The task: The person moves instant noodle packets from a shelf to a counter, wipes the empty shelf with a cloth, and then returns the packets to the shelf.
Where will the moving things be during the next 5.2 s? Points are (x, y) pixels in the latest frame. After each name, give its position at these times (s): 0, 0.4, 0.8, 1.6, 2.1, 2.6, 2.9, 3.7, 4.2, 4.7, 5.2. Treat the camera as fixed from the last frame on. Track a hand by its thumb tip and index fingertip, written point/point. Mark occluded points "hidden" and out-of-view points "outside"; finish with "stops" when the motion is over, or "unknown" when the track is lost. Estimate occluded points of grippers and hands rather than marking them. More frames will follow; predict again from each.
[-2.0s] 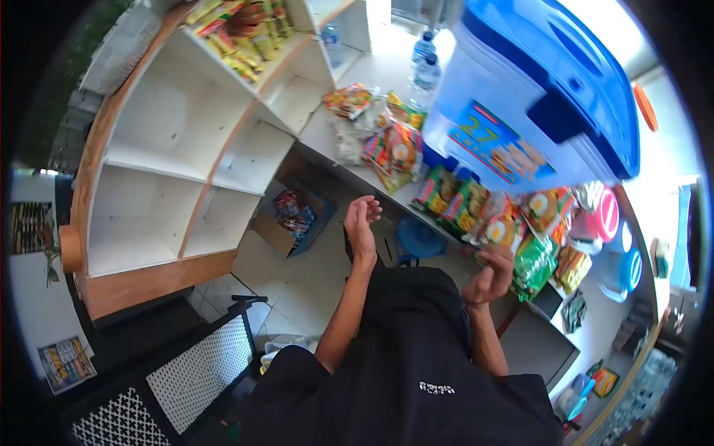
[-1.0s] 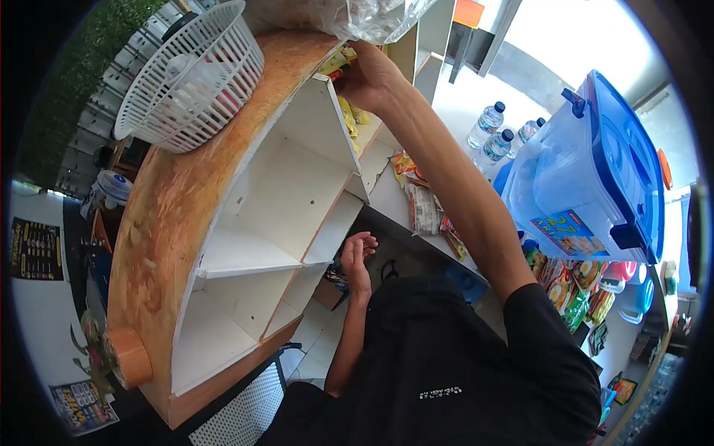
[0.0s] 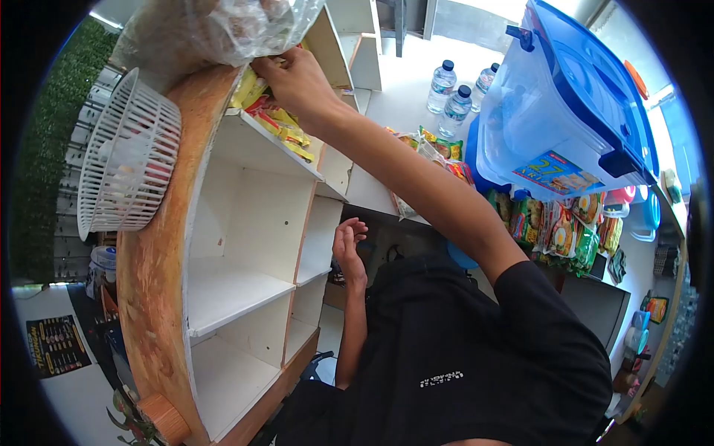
bunch of yellow noodle packets: (254, 85) (264, 82) (272, 81) (385, 162) (507, 240) (593, 255) (631, 184) (616, 155) stops
bunch of yellow noodle packets: hidden hidden hidden hidden hidden hidden hidden hidden (267, 71) (267, 71) (326, 101)
left hand: (347, 227)/(356, 219) (342, 221)/(352, 209) (328, 199)/(344, 171) (378, 168)/(380, 148) (513, 247)/(506, 228) (572, 268)/(567, 251) (564, 264)/(561, 252) (534, 248)/(535, 238) (452, 229)/(459, 225) (370, 233)/(381, 227) (366, 226)/(377, 222)
right hand: (257, 60)/(256, 63) (280, 63)/(283, 73) (292, 59)/(293, 73) (442, 174)/(428, 153) (535, 256)/(528, 233) (604, 274)/(602, 252) (641, 197)/(631, 185) (628, 172)/(622, 169) (528, 212)/(516, 218) (294, 29)/(296, 29) (260, 35)/(266, 35)

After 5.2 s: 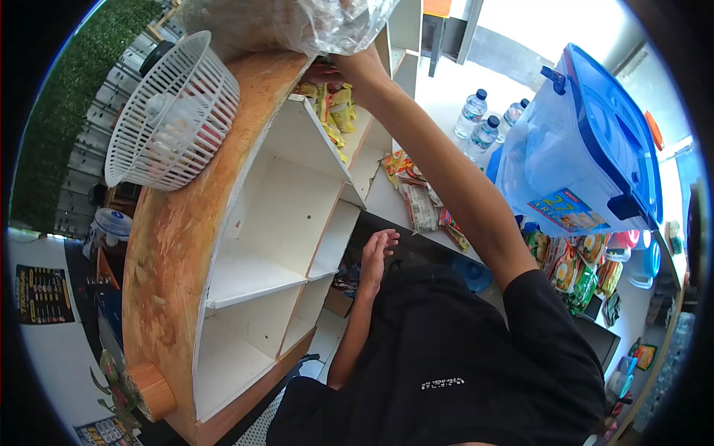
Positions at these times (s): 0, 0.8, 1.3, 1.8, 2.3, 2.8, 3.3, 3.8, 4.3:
bunch of yellow noodle packets: (374, 107) (444, 175) (551, 278) (639, 251) (636, 207) (634, 201) hidden hidden hidden
left hand: (383, 233)/(394, 231) (403, 224)/(408, 194) (548, 286)/(535, 246) (557, 284)/(559, 273) (525, 276)/(530, 269) (530, 275)/(533, 268) (486, 265)/(494, 257) (407, 227)/(424, 219) (371, 231)/(391, 224)
right hand: (323, 33)/(325, 33) (464, 205)/(453, 186) (548, 292)/(546, 274) (640, 262)/(634, 251) (641, 213)/(628, 212) (631, 213)/(624, 213) (624, 286)/(616, 282) (425, 178)/(422, 149) (284, 110)/(305, 65)

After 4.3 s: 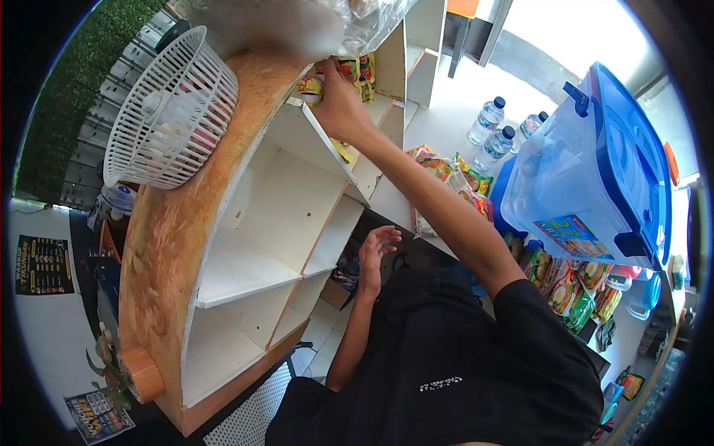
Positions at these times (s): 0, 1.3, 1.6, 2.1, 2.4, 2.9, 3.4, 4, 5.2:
bunch of yellow noodle packets: (312, 86) (531, 307) (571, 326) (616, 294) (611, 270) (615, 277) stops
bunch of yellow noodle packets: hidden (331, 57) (331, 57) (331, 57) (331, 57) (331, 57) (331, 57) (331, 57) (457, 207)
left hand: (370, 234)/(392, 228) (530, 299)/(525, 274) (548, 318)/(553, 299) (527, 302)/(532, 294) (532, 305)/(536, 297) (526, 293)/(529, 285) (485, 265)/(494, 255) (380, 245)/(399, 234) (460, 248)/(452, 218)
right hand: (289, 107)/(315, 60) (530, 325)/(545, 298) (573, 341)/(578, 321) (622, 304)/(617, 294) (611, 276)/(611, 273) (620, 293)/(616, 283) (550, 306)/(548, 308) (377, 118)/(410, 71) (471, 225)/(495, 203)

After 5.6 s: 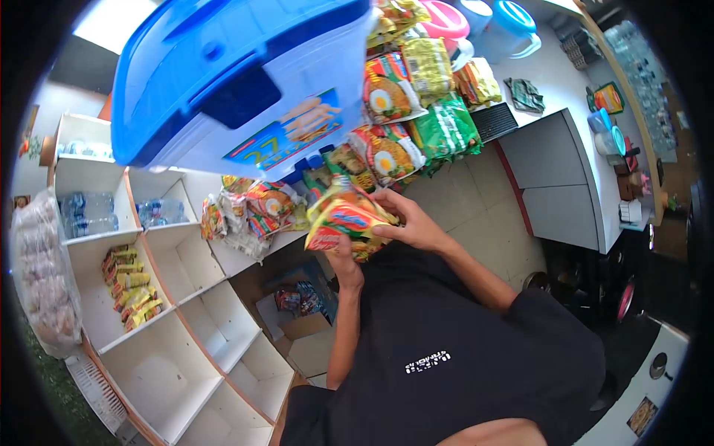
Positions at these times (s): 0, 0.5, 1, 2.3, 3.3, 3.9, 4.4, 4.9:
bunch of yellow noodle packets: (348, 223) (423, 168) (498, 139) (487, 119) stops
left hand: (342, 235)/(338, 218) (408, 187)/(389, 165) (366, 217)/(367, 199) (283, 254)/(291, 244) (224, 305)/(230, 293) unknown
right hand: (373, 233)/(370, 201) (437, 168)/(431, 157) (512, 148)/(507, 142) (482, 172)/(477, 179) (144, 314)/(125, 315) (146, 316)/(130, 309) (143, 313)/(133, 309) (138, 310)/(133, 306)

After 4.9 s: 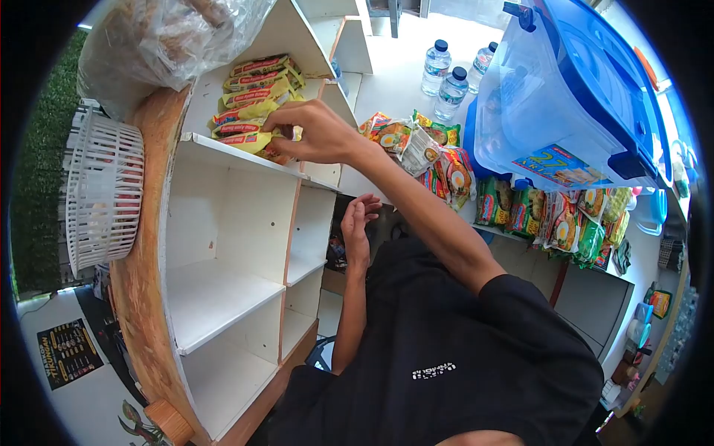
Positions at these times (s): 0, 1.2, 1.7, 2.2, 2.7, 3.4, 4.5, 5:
bunch of yellow noodle packets: (248, 130) (481, 232) (567, 290) (625, 273) (609, 222) hidden hidden hidden
bunch of yellow noodle packets: (254, 97) (254, 97) (254, 97) (254, 97) (254, 97) (254, 97) (262, 113) (310, 109)
left hand: (358, 202)/(372, 195) (466, 213)/(471, 197) (578, 290)/(574, 250) (562, 285)/(554, 284) (425, 285)/(414, 287) (412, 289)/(406, 283) (350, 258)/(350, 249) (364, 221)/(369, 213)
right hand: (278, 143)/(270, 132) (509, 250)/(518, 216) (583, 300)/(584, 281) (634, 280)/(631, 276) (614, 223)/(613, 220) (620, 289)/(616, 285) (279, 130)/(256, 96) (305, 140)/(330, 97)

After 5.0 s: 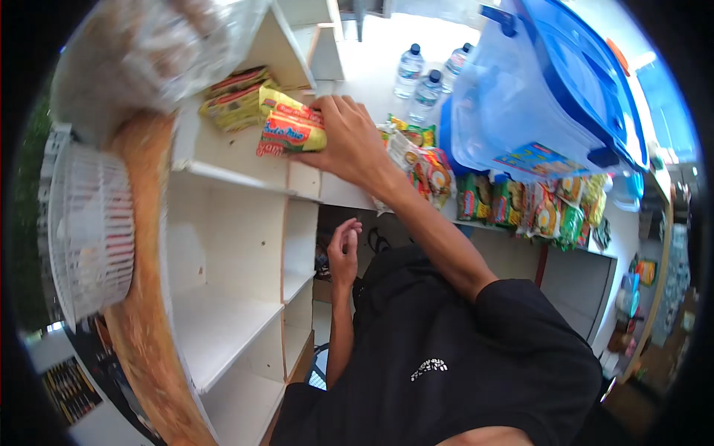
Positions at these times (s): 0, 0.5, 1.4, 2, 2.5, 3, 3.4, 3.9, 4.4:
bunch of yellow noodle packets: (292, 123) (458, 219) (606, 260) (596, 204) (597, 205) hidden hidden hidden hidden
bunch of yellow noodle packets: (238, 98) (238, 98) (238, 98) (238, 98) (238, 98) (238, 98) (238, 98) (238, 98) (247, 109)
left hand: (353, 231)/(356, 222) (466, 225)/(435, 181) (607, 266)/(601, 256) (561, 255)/(557, 249) (515, 255)/(507, 243) (470, 254)/(465, 241) (383, 262)/(392, 247) (332, 279)/(343, 264) (325, 269)/(334, 258)
right hand: (293, 156)/(316, 111) (461, 246)/(486, 209) (619, 271)/(615, 261) (607, 207)/(600, 202) (607, 226)/(600, 220) (609, 263)/(608, 255) (488, 236)/(491, 227) (258, 116)/(245, 74) (270, 132)/(277, 92)

